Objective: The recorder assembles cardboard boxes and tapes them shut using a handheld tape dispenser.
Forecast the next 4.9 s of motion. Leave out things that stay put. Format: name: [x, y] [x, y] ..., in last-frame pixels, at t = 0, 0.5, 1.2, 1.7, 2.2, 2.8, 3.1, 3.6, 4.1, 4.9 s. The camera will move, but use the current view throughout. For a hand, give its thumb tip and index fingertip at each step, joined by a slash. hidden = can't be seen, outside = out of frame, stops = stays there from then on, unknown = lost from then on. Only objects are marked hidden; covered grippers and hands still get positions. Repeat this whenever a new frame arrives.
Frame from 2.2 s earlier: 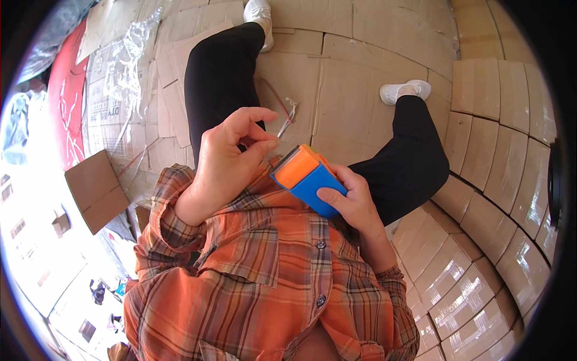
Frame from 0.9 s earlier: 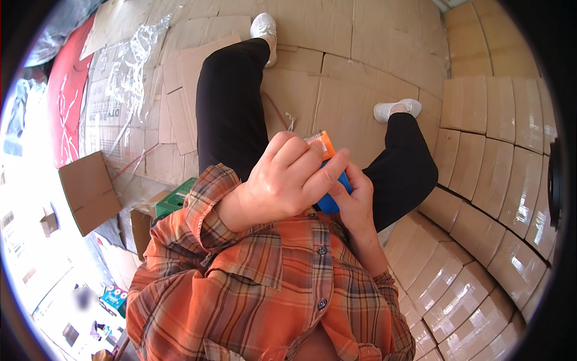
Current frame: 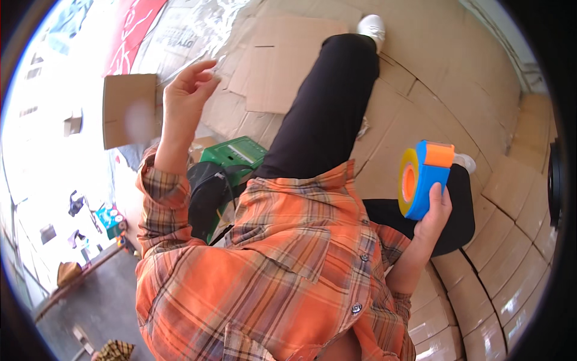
blue and orange tape dispenser: [424, 179] [418, 178] [415, 177] [417, 178] [418, 179] [419, 182] [421, 186] [428, 182] [453, 186] [440, 180]
brown cardboard box: [290, 65] [290, 65] [290, 65] [290, 65] [290, 65] [290, 65] [290, 65] [295, 43] outside [440, 132]
left hand: [217, 81]/[215, 64] [183, 140]/[181, 130] [182, 145]/[184, 138] [183, 147]/[182, 129] [189, 143]/[178, 134] [202, 112]/[191, 103] [250, 99]/[233, 103] [233, 74]/[235, 73] outside [374, 140]/[385, 127]
right hand: [439, 184]/[431, 174] [432, 182]/[425, 174] [429, 178]/[422, 173] [433, 179]/[425, 175] [433, 181]/[426, 176] [433, 183]/[427, 177] [435, 192]/[429, 184] [453, 200]/[441, 181] [476, 199]/[462, 184] [463, 196]/[455, 179]

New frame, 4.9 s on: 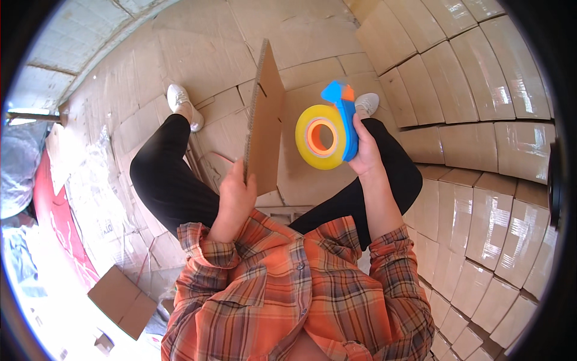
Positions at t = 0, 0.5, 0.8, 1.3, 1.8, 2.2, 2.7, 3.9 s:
blue and orange tape dispenser: [328, 129] [331, 129] [320, 127] [307, 139] [313, 143] [313, 132] [316, 99] [313, 97]
brown cardboard box: [265, 122] [269, 128] [273, 133] [283, 139] [290, 140] [284, 140] [272, 120] [266, 116]
left hand: [251, 175]/[247, 157] [267, 159]/[255, 133] [277, 165]/[261, 135] [288, 136]/[285, 114] [290, 137]/[282, 112] [264, 123]/[252, 95] [245, 138]/[233, 109] [280, 125]/[275, 110]
right hand: [357, 114]/[338, 112] [343, 116]/[348, 103] [326, 117]/[327, 100] [296, 142]/[306, 121] [298, 155]/[315, 124] [301, 145]/[317, 113] [302, 100]/[322, 77] [297, 101]/[322, 78]

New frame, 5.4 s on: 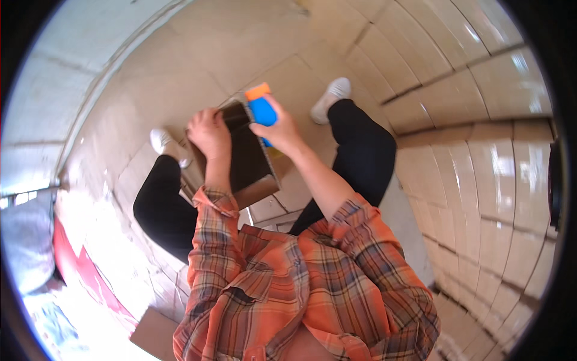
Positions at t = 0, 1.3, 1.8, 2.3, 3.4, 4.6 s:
blue and orange tape dispenser: [262, 114] [267, 118] [263, 121] [261, 120] [256, 120] [260, 129]
brown cardboard box: [236, 152] [234, 163] stops
left hand: [219, 113]/[216, 112] [266, 185]/[256, 175] [260, 163]/[243, 145] [249, 148]/[234, 139] [250, 161]/[231, 152] [247, 171]/[228, 152]
right hand: [252, 127]/[266, 96] [254, 128]/[265, 97] [252, 132]/[262, 101] [250, 132]/[263, 99] [248, 141]/[260, 104] [247, 146]/[260, 110]

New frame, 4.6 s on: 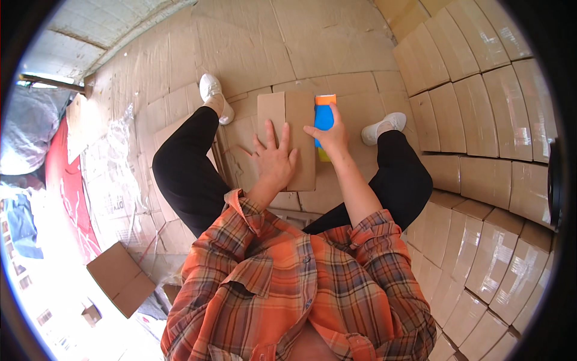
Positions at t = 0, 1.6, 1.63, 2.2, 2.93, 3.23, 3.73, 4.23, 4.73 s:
blue and orange tape dispenser: [325, 122] [292, 93] [290, 93] [282, 94] [286, 94] [285, 97] [280, 97] [284, 101] [287, 105]
left hand: [295, 153]/[286, 127] [295, 143]/[292, 124] [295, 143]/[292, 124] [289, 135]/[284, 122] [256, 91]/[267, 91] [262, 95]/[271, 94] [261, 96]/[268, 96] [261, 97]/[264, 100] [261, 97]/[264, 103]
right hand: [306, 130]/[333, 105] [285, 80]/[289, 80] [285, 80]/[287, 80] [282, 85]/[284, 81] [289, 86]/[297, 89] [290, 88]/[299, 90] [287, 90]/[296, 95] [285, 96]/[300, 103] [287, 98]/[305, 107]

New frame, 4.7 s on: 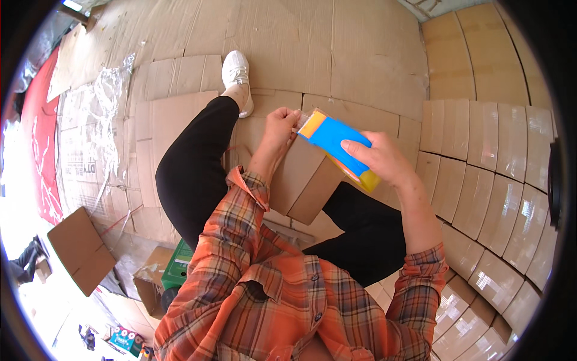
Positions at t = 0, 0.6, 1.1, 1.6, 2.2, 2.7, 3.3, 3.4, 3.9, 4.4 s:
blue and orange tape dispenser: [339, 147] [342, 147] [344, 148] [346, 145] [344, 144] [341, 145] [342, 146] [340, 144] [396, 200] [387, 200]
brown cardboard box: [303, 180] [303, 180] [305, 180] [313, 179] [316, 184] [311, 183] [307, 179] [307, 180] [318, 164] [321, 164]
left hand: [299, 110]/[299, 117] [304, 115]/[304, 119] [308, 123]/[311, 115] [310, 162]/[291, 132] [308, 165]/[300, 143] [308, 168]/[311, 156] [321, 193]/[314, 152] [320, 192]/[313, 151] [318, 193]/[316, 152] [318, 194]/[321, 153]
right hand: [347, 145]/[353, 154] [345, 137]/[356, 152] [345, 133]/[355, 149] [339, 125]/[350, 138] [329, 125]/[340, 127] [328, 125]/[339, 128] [323, 131]/[337, 129] [327, 134]/[338, 132] [405, 211]/[401, 199] [392, 207]/[389, 197]

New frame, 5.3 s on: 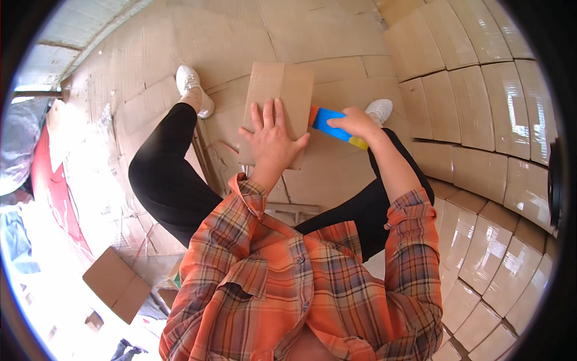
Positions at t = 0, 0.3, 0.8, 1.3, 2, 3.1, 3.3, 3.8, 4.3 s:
blue and orange tape dispenser: [335, 126] [363, 130] [339, 151] [311, 152] [307, 145] [306, 140] [308, 138] [315, 147] [368, 164]
left hand: [302, 138]/[277, 103] [292, 134]/[273, 109] [262, 131]/[299, 137] [264, 130]/[268, 134] [233, 124]/[236, 129] [272, 152]/[246, 123] [279, 154]/[243, 120] [273, 153]/[237, 120] [267, 150]/[237, 120]
right hand: [331, 125]/[341, 123] [380, 137]/[373, 125] [361, 159]/[349, 139] [327, 160]/[325, 145] [310, 147]/[321, 139] [304, 138]/[321, 135] [302, 137]/[321, 135] [322, 152]/[330, 146] [377, 170]/[375, 161]

